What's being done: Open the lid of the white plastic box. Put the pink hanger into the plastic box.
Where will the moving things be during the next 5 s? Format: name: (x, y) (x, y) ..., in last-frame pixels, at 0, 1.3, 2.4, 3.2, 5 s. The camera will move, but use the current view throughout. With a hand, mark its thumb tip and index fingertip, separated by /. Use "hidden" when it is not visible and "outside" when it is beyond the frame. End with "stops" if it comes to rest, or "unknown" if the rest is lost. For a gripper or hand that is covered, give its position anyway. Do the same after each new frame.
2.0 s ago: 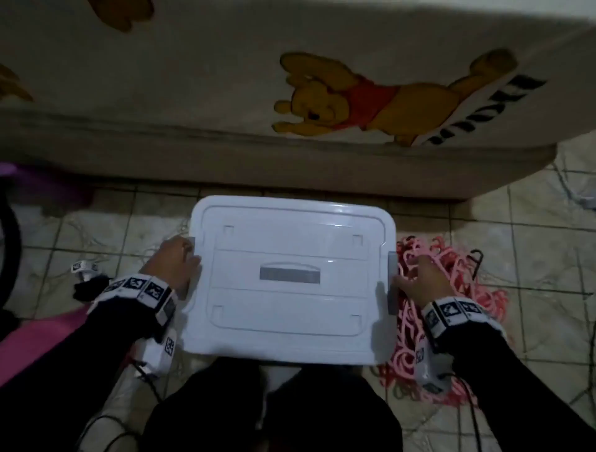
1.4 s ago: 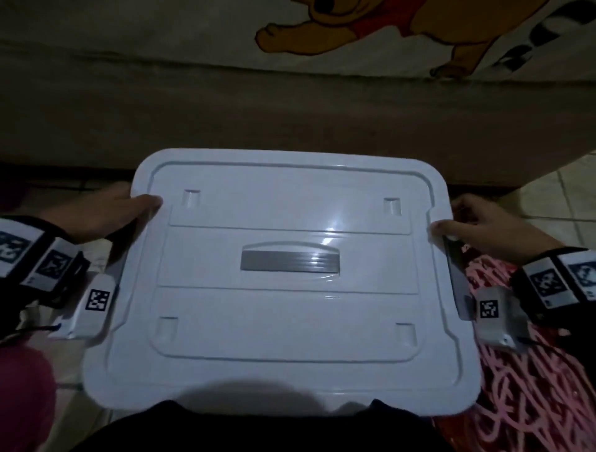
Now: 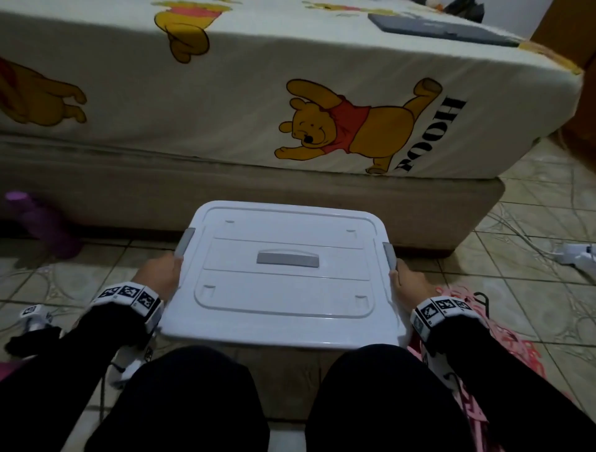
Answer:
white plastic box lid: (287, 266) (290, 224) stops
tangled bunch of pink hangers: (489, 340) (489, 340) (489, 340) (489, 340) (463, 366)
left hand: (174, 256)/(170, 268) (158, 194)/(161, 219) (194, 184)/(195, 216) (186, 252)/(177, 250) unknown
right hand: (394, 270)/(395, 269) (408, 224)/(414, 243) (377, 189)/(363, 215) (378, 257)/(385, 270) (496, 394)/(567, 388)

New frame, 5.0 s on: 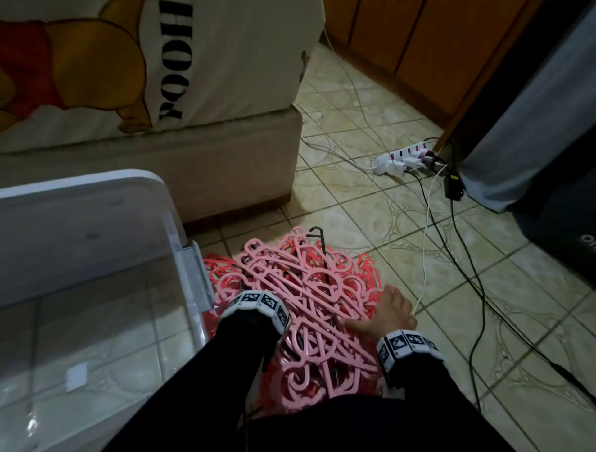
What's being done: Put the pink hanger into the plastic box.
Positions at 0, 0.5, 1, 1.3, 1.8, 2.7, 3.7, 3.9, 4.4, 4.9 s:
tangled bunch of pink hangers: (312, 308) (309, 311) (306, 305) (310, 306) (310, 307) (309, 300) (140, 51) outside outside (30, 340)
right hand: (339, 322)/(388, 285) (333, 325)/(371, 274) (331, 310)/(363, 285) (333, 313)/(361, 289) (334, 312)/(357, 290) (327, 307)/(349, 279) (176, 68)/(230, 49) outside/(94, 76) (6, 304)/(55, 253) (127, 304)/(138, 294)

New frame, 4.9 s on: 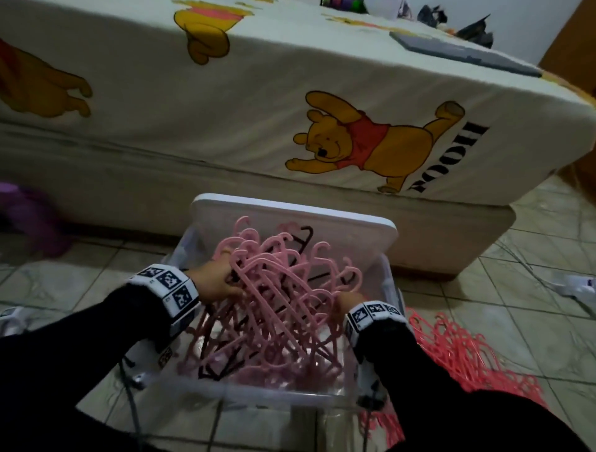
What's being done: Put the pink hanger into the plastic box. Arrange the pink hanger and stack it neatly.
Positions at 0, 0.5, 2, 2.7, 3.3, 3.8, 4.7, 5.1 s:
tangled bunch of pink hangers: (277, 303) (275, 311) (269, 320) stops
neat stack of pink hangers: hidden hidden (292, 270) (290, 261) (261, 233) (248, 175) (296, 208) (300, 232)
pink plastic hanger: hidden hidden hidden hidden (320, 314) (317, 250) (333, 211) (307, 237)
left hand: (245, 292)/(245, 267) (236, 282)/(237, 273) (274, 244)/(280, 238) (282, 244)/(269, 245) (253, 210)/(239, 217) (221, 163)/(220, 177) (283, 260)/(281, 210) (290, 237)/(286, 224)
right hand: (335, 311)/(337, 305) (329, 310)/(331, 297) (336, 206)/(337, 194) (322, 239)/(313, 243) (322, 289)/(328, 285) (340, 239)/(339, 237) (354, 193)/(353, 198) (358, 191)/(352, 197)

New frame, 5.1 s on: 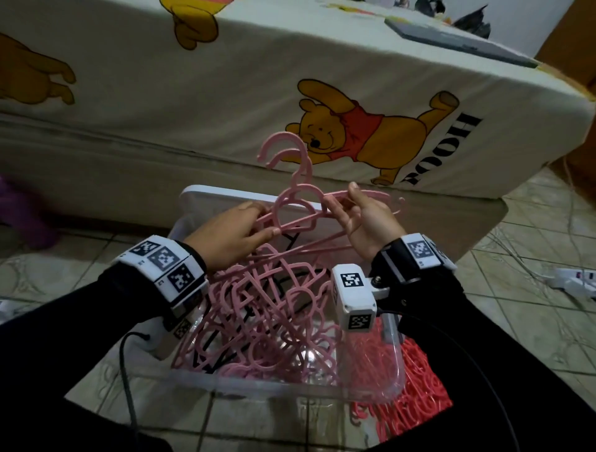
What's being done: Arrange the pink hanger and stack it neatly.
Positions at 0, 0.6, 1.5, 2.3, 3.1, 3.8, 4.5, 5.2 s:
neat stack of pink hangers: (291, 224) (279, 223) (252, 216) (250, 215) (248, 188) (273, 219) (253, 211) (249, 203)
pink plastic hanger: hidden hidden hidden (255, 294) (270, 283) (278, 225) hidden hidden
pink plastic hanger: hidden hidden hidden hidden hidden hidden (294, 293) (282, 284)
left hand: (281, 229)/(277, 216) (266, 211)/(259, 213) (238, 197)/(227, 200) (241, 195)/(229, 202) (227, 165)/(219, 186) (251, 206)/(245, 208) (239, 193)/(228, 199) (235, 184)/(228, 187)
right hand: (350, 182)/(343, 188) (331, 201)/(329, 223) (241, 301)/(231, 299) (257, 303)/(244, 289) (299, 254)/(296, 252) (314, 215)/(313, 213) (334, 285)/(329, 276) (328, 286)/(325, 281)

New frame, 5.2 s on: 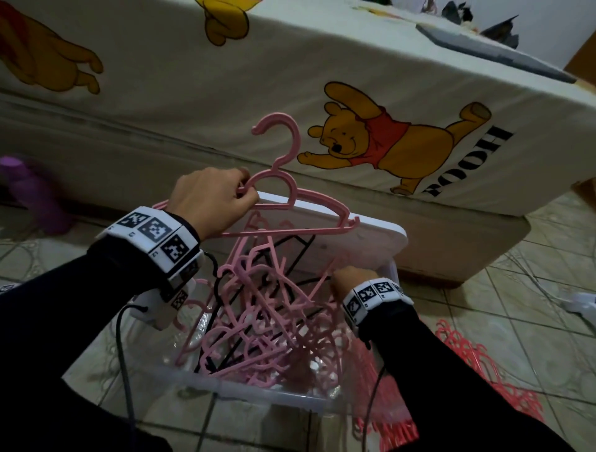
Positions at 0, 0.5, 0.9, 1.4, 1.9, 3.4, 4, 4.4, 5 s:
neat stack of pink hangers: (268, 205) (258, 171) (247, 156) (282, 199) (297, 229) (276, 220) (283, 236) (277, 226) (278, 234)
pink plastic hanger: (293, 289) (297, 271) (289, 225) (313, 238) (302, 231) hidden hidden hidden hidden
pink plastic hanger: hidden hidden hidden hidden hidden (279, 266) (285, 239) hidden hidden
left hand: (256, 185)/(247, 188) (241, 160)/(232, 160) (230, 144)/(222, 153) (277, 189)/(257, 198) (286, 225)/(274, 223) (281, 200)/(257, 211) (275, 221)/(262, 218) (267, 208)/(253, 212) (272, 219)/(259, 217)
right hand: (341, 295)/(338, 289) (337, 245)/(327, 253) (348, 202)/(333, 205) (339, 192)/(328, 195) (337, 177)/(327, 179) (309, 219)/(305, 211) (329, 186)/(336, 181) (271, 306)/(265, 305) (233, 330)/(227, 324)

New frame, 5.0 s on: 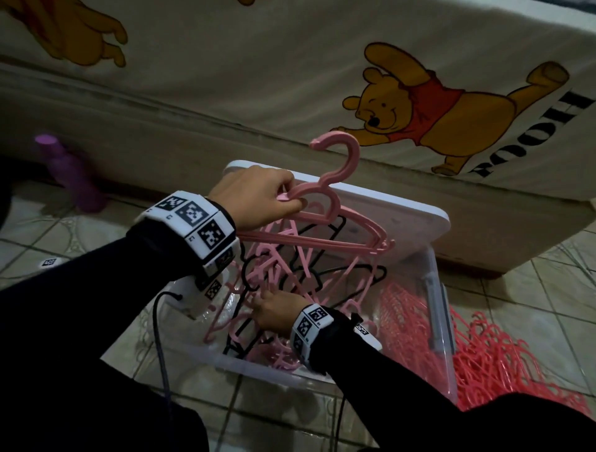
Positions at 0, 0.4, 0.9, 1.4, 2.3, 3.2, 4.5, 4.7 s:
neat stack of pink hangers: (309, 216) (308, 200) (301, 166) (316, 194) (312, 196) (317, 185) (298, 154) (305, 162)
pink plastic hanger: hidden (288, 302) (299, 292) (322, 202) hidden hidden hidden hidden
pink plastic hanger: hidden hidden hidden hidden hidden (274, 287) (299, 255) (331, 213)
left hand: (304, 199)/(289, 197) (305, 183)/(288, 183) (291, 153)/(276, 160) (309, 154)/(289, 184) (305, 192)/(289, 188) (310, 179)/(290, 176) (298, 153)/(272, 149) (312, 157)/(284, 159)
right hand: (260, 313)/(254, 306) (298, 286)/(293, 282) (332, 256)/(326, 255) (371, 191)/(376, 187) (260, 325)/(253, 324) (259, 301)/(255, 299) (335, 226)/(326, 223) (366, 199)/(357, 201)

